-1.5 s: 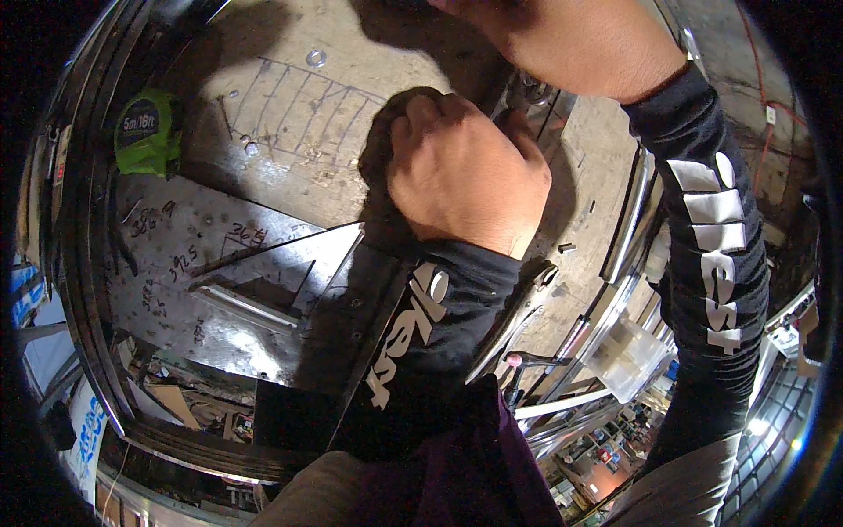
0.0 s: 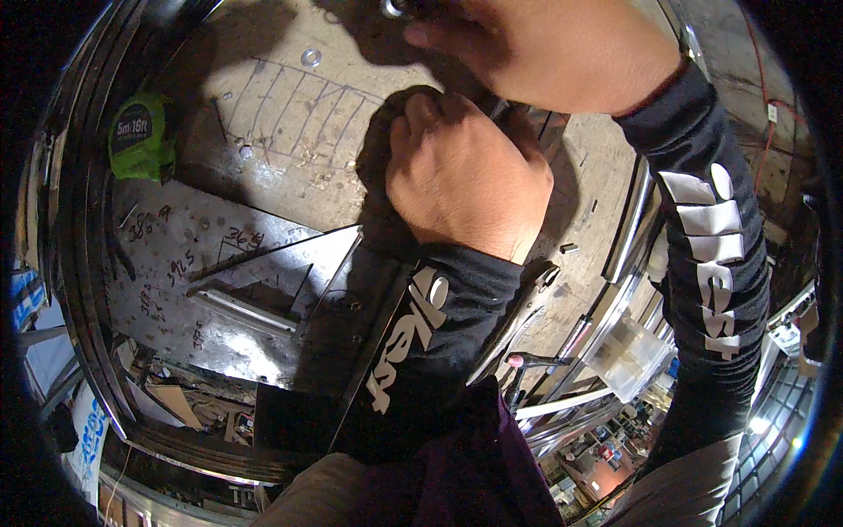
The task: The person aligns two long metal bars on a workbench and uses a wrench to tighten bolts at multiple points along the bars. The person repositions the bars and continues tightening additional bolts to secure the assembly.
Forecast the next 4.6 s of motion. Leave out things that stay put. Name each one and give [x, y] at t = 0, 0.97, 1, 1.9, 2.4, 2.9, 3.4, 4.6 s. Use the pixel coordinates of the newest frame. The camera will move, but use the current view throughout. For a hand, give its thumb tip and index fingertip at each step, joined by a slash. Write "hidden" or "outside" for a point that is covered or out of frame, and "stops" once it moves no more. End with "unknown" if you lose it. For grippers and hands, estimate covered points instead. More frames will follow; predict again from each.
silver combination wrench: [395, 7] hidden hidden [526, 41] [525, 32] [524, 21] [392, 4] [512, 28]
right hand: [462, 43]/[424, 10] [449, 18]/outside [448, 22]/outside outside [452, 21]/[449, 2] outside [453, 22]/[446, 3] outside

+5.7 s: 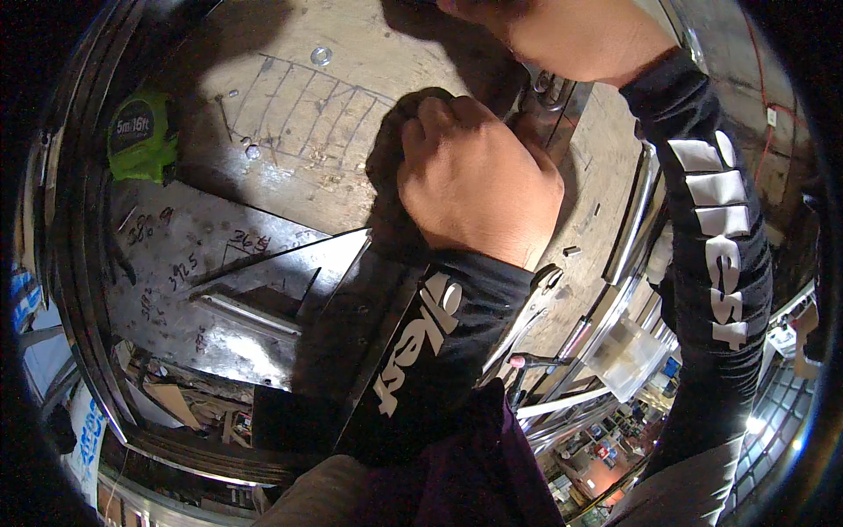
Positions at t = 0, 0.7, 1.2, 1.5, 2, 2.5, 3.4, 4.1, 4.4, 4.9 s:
silver combination wrench: hidden hidden hidden hidden [398, 83] [415, 90] [568, 94] [648, 82] [601, 63] [583, 35]
bent steel rod handle: [564, 55] [564, 55] [564, 55] [564, 55] [564, 55] [564, 55] [564, 55] [564, 55] [568, 38] [504, 28]
left hand: [509, 128]/[463, 130] [511, 111]/[466, 131] [515, 105]/[464, 125] [507, 126]/[469, 131] [501, 135]/[467, 118] [511, 130]/[477, 125] [512, 117]/[458, 129] [500, 104]/[462, 124] [508, 120]/[462, 128] [520, 117]/[460, 124]
right hand: outside outside outside [461, 3]/outside [479, 103]/[406, 76] [481, 57]/[445, 36] [577, 93]/[553, 68] [592, 49]/[590, 100] [552, 68]/[552, 66] [534, 51]/[527, 33]

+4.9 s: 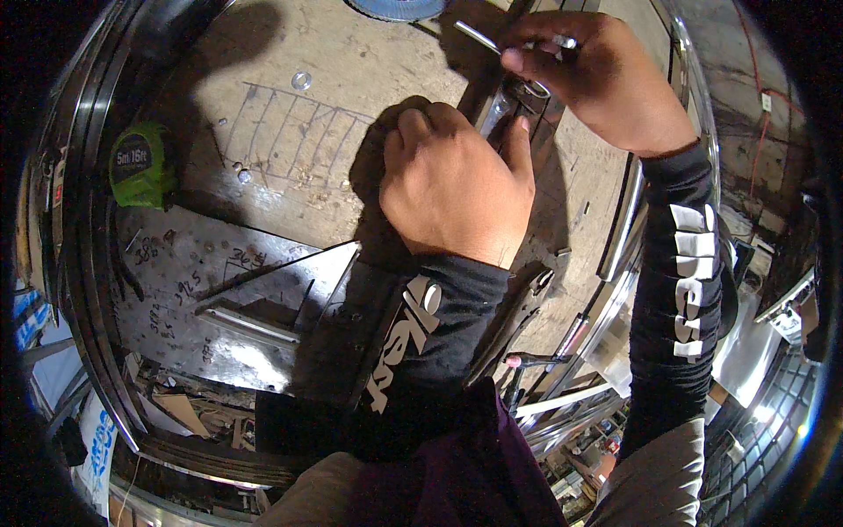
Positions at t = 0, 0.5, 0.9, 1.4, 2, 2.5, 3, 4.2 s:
silver combination wrench: [564, 41] [606, 176] [492, 187] [499, 145] [491, 138] [466, 78] [483, 144] [489, 136]
bent steel rod handle: [485, 40] [470, 55] [466, 56] [488, 72] [492, 77] [493, 77] [497, 80] [499, 82]
left hand: [505, 127]/[447, 137] [473, 142]/[428, 136] [475, 24]/[460, 11] [503, 60]/[433, 43] [505, 65]/[439, 48] [510, 66]/[451, 57] [507, 67]/[440, 52] [509, 66]/[444, 52]
right hand: [515, 61]/[509, 43] [647, 206]/[625, 196] [495, 219]/[485, 195] [497, 179]/[489, 160] [485, 161]/[485, 147] [433, 58]/[416, 60] [477, 167]/[462, 169] [482, 154]/[461, 165]

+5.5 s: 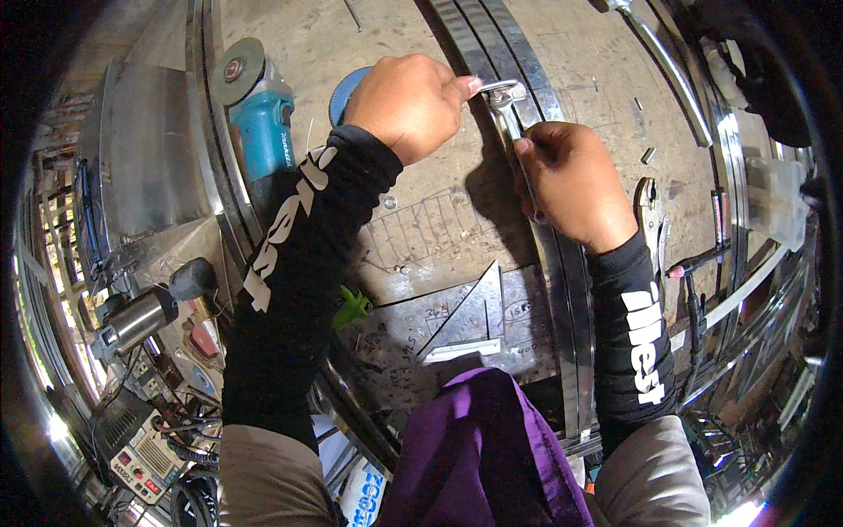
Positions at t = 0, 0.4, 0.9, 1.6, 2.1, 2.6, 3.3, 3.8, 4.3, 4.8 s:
silver combination wrench: [518, 141] [458, 148] [520, 139] [498, 132] [466, 123] [464, 146] [505, 130] [494, 127] [478, 124] [477, 145]
left hand: [478, 83]/[437, 102] [476, 83]/[439, 102] [480, 81]/[437, 102] [473, 81]/[434, 102] [463, 84]/[433, 115] [462, 76]/[426, 97] [465, 79]/[434, 109] [472, 84]/[440, 110] stops
right hand: [519, 146]/[522, 154] [462, 139]/[467, 157] [526, 152]/[526, 167] [495, 143]/[491, 162] [456, 131]/[439, 133] [459, 155]/[440, 162] [511, 137]/[503, 158] [499, 142]/[480, 154] [469, 139]/[454, 140] [471, 162]/[447, 168]

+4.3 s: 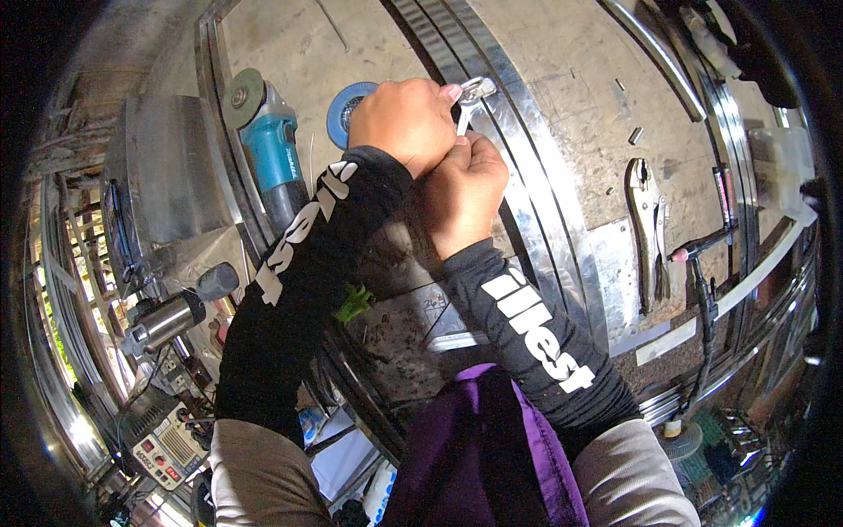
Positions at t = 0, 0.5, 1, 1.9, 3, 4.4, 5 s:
silver combination wrench: [464, 125] [463, 145] [505, 200] [492, 133] [494, 127] [491, 124] [496, 119]
bent steel rod handle: [465, 87] [466, 87] [463, 87] [447, 100] [456, 93] stops
left hand: [450, 94]/[430, 115] [453, 91]/[432, 117] [448, 86]/[424, 112] [424, 109]/[415, 121] [441, 101]/[423, 116] [434, 107]/[427, 112] [425, 112]/[430, 109]
right hand: [456, 140]/[444, 143] [458, 161]/[437, 169] [505, 217]/[485, 219] [496, 146]/[488, 155] [496, 142]/[485, 155] [492, 138]/[480, 152] [498, 135]/[500, 142]

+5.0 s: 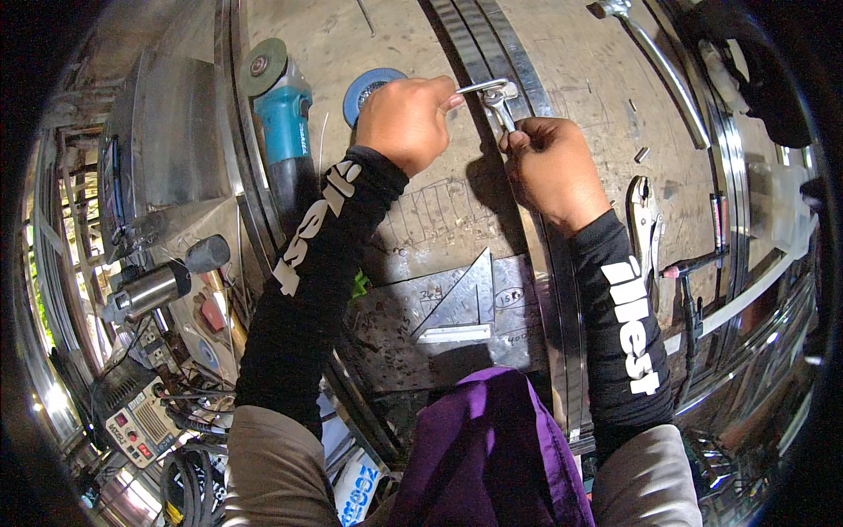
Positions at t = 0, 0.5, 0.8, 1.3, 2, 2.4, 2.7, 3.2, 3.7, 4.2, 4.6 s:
silver combination wrench: [507, 121] [523, 122] [551, 202] [576, 201] [582, 179] [589, 195] stops
bent steel rod handle: [473, 88] [470, 87] [467, 91] [464, 94] [446, 89] [446, 89] [452, 92] [455, 90] [452, 85] [451, 86] [472, 95]
left hand: [440, 105]/[445, 102] [451, 98]/[437, 100] [444, 99]/[434, 104] [446, 102]/[435, 107] [411, 73]/[425, 108] [416, 77]/[422, 93] [414, 72]/[427, 95] [430, 84]/[425, 106] [423, 70]/[424, 92] [420, 61]/[421, 111] [453, 78]/[438, 102]
right hand: [509, 136]/[509, 144] [530, 142]/[524, 160] [565, 223]/[555, 224] [599, 239]/[594, 199] [533, 260]/[586, 194] [530, 251]/[556, 191] [537, 249]/[555, 195] [525, 266]/[561, 190] [528, 267]/[561, 192] [527, 265]/[563, 190] [520, 268]/[554, 193]

